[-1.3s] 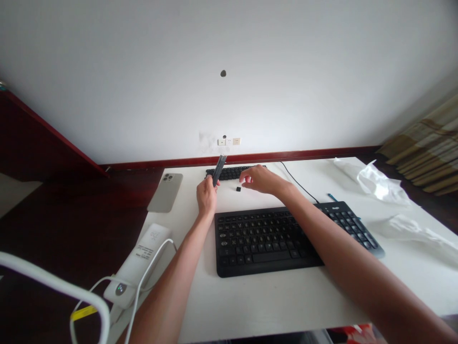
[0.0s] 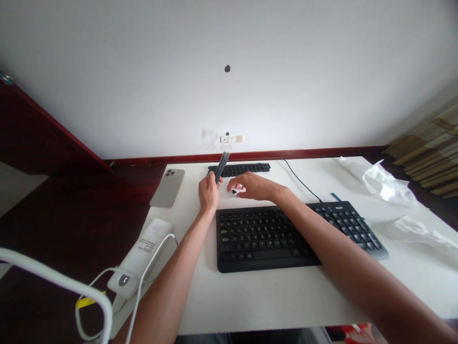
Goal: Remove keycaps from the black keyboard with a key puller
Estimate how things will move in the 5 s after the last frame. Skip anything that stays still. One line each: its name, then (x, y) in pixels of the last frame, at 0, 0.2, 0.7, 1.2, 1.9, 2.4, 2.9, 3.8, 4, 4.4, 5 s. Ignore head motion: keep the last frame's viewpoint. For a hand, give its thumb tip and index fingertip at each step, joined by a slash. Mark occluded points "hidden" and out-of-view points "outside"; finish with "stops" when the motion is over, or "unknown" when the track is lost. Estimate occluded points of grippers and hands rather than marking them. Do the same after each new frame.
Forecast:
black key puller: (222, 166) (222, 167) (222, 166) (222, 167) (223, 166) (223, 167) (224, 167) (224, 166) (224, 167) (242, 165) (313, 189)
small black keycap: (234, 192) (236, 190) (240, 189) (245, 185) (251, 176) stops
left hand: (212, 172)/(220, 183) (212, 173)/(220, 183) (212, 172)/(220, 183) (212, 173)/(220, 183) (213, 173)/(220, 184) (213, 173)/(221, 184) (213, 173)/(221, 184) (213, 173)/(221, 184) (214, 172)/(222, 184) (230, 177)/(232, 179) (292, 237)/(288, 228)
right hand: (240, 193)/(230, 193) (241, 189)/(233, 192) (246, 187)/(240, 188) (252, 182)/(247, 186) (257, 179)/(251, 176) (257, 178)/(250, 175) (257, 176)/(251, 176) (256, 179)/(250, 179) (252, 185)/(248, 180) (236, 180)/(234, 183) (307, 192)/(300, 198)

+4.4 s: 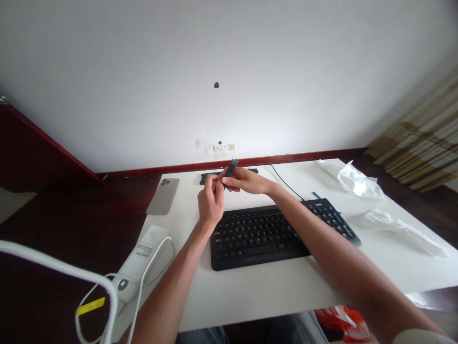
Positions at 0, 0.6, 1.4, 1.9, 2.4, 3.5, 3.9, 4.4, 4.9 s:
black key puller: (229, 171) (292, 189) (294, 192) (295, 193) (293, 194) (322, 257) (315, 253) (317, 256) (322, 255)
left hand: (220, 182)/(222, 184) (277, 232)/(273, 225) (292, 262)/(286, 230) (291, 263)/(285, 229) (291, 261)/(286, 231) (295, 258)/(284, 235) (292, 250)/(290, 225) (289, 238)/(300, 222) (290, 235)/(302, 222)
right hand: (223, 184)/(223, 187) (286, 191)/(283, 197) (288, 200)/(289, 206) (289, 203)/(285, 207) (289, 203)/(284, 209) (294, 239)/(296, 251) (287, 230)/(295, 248) (290, 231)/(290, 247) (293, 228)/(284, 237)

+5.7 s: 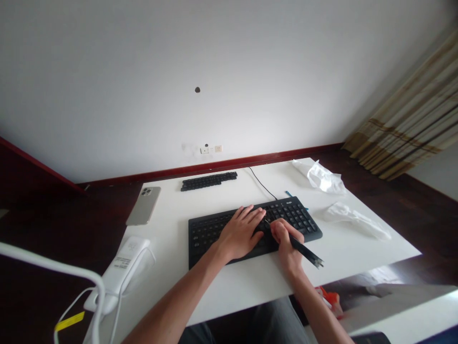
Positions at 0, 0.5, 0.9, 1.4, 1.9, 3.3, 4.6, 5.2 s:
black key puller: (301, 248) (290, 250) (211, 184) (185, 179) (189, 178) (190, 180) stops
left hand: (264, 233)/(267, 212) (272, 241)/(270, 224) (211, 193)/(209, 197) (185, 186)/(188, 197) (187, 185)/(189, 199) (189, 185)/(190, 199) stops
right hand: (277, 222)/(273, 235) (266, 224)/(263, 214) (259, 229)/(256, 224) (243, 202)/(240, 203) (236, 188)/(233, 190) (235, 194)/(231, 193) (236, 195)/(233, 194) (231, 192)/(225, 187)

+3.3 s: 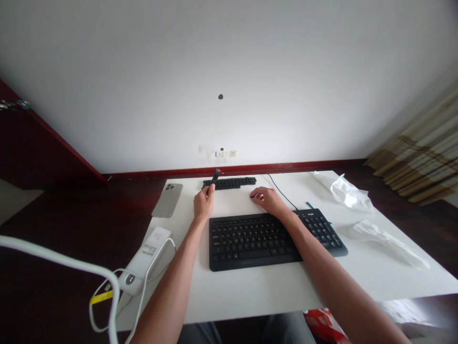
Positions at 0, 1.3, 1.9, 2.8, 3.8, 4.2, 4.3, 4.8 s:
black key puller: (214, 181) (215, 181) (216, 181) (217, 180) (295, 237) (296, 239) (296, 240) (307, 236)
small black keycap: (253, 197) (252, 197) (244, 190) (243, 185) stops
left hand: (213, 186)/(211, 198) (214, 186)/(213, 198) (214, 185)/(213, 198) (216, 186)/(213, 199) (289, 244)/(279, 219) (294, 251)/(283, 218) (295, 253)/(284, 219) (284, 238)/(282, 227)
right hand: (255, 199)/(251, 198) (256, 200)/(253, 199) (250, 197)/(245, 192) (247, 193)/(243, 187) (288, 235)/(278, 229) (291, 236)/(279, 233) (292, 236)/(280, 235) (306, 232)/(294, 228)

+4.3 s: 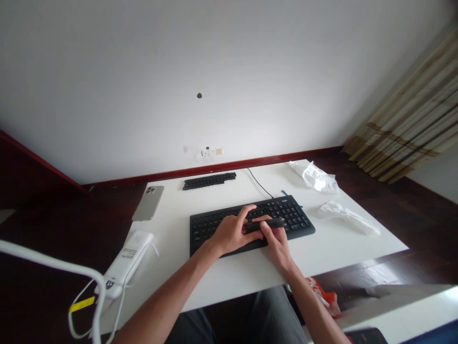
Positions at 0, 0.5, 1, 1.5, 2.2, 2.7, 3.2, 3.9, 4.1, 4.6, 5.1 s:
black key puller: (266, 225) (275, 220) (278, 221) (296, 216) (287, 216) (285, 216) (282, 213) (269, 205) (272, 203) (267, 205) (271, 205)
left hand: (264, 236)/(257, 207) (255, 224)/(254, 215) (253, 220)/(252, 227) (246, 215)/(249, 208) (264, 247)/(260, 222) (264, 247)/(261, 224) (264, 246)/(260, 223) (266, 248)/(261, 222) (266, 247)/(261, 221) (267, 249)/(257, 219) (270, 256)/(260, 222)
right hand: (261, 222)/(253, 222) (274, 216)/(266, 214) (278, 216)/(266, 217) (279, 211)/(278, 208) (274, 213)/(271, 210) (272, 215)/(267, 215) (270, 215)/(266, 216) (260, 213)/(260, 213) (259, 211)/(261, 214) (255, 213)/(261, 223) (255, 208)/(263, 222)

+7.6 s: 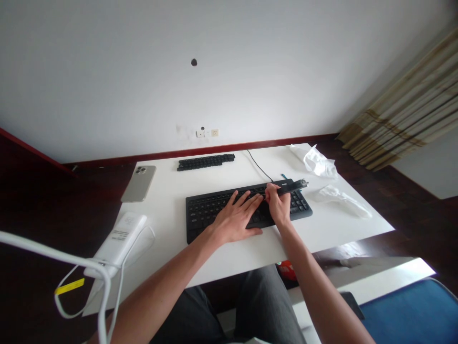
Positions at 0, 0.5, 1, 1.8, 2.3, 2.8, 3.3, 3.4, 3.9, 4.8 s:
black key puller: (289, 188) (277, 205) (207, 165) (193, 164) (194, 163) (195, 164) stops
small black keycap: hidden hidden hidden (243, 173) (215, 159) (223, 172) (228, 171) stops
left hand: (263, 231)/(263, 198) (257, 207)/(257, 186) (207, 172)/(206, 178) (193, 171)/(194, 175) stops
right hand: (269, 183)/(269, 198) (256, 191)/(247, 178) (256, 209)/(254, 206) (242, 167)/(241, 171) (218, 162)/(217, 157) (225, 174)/(224, 171) (229, 173)/(228, 173) stops

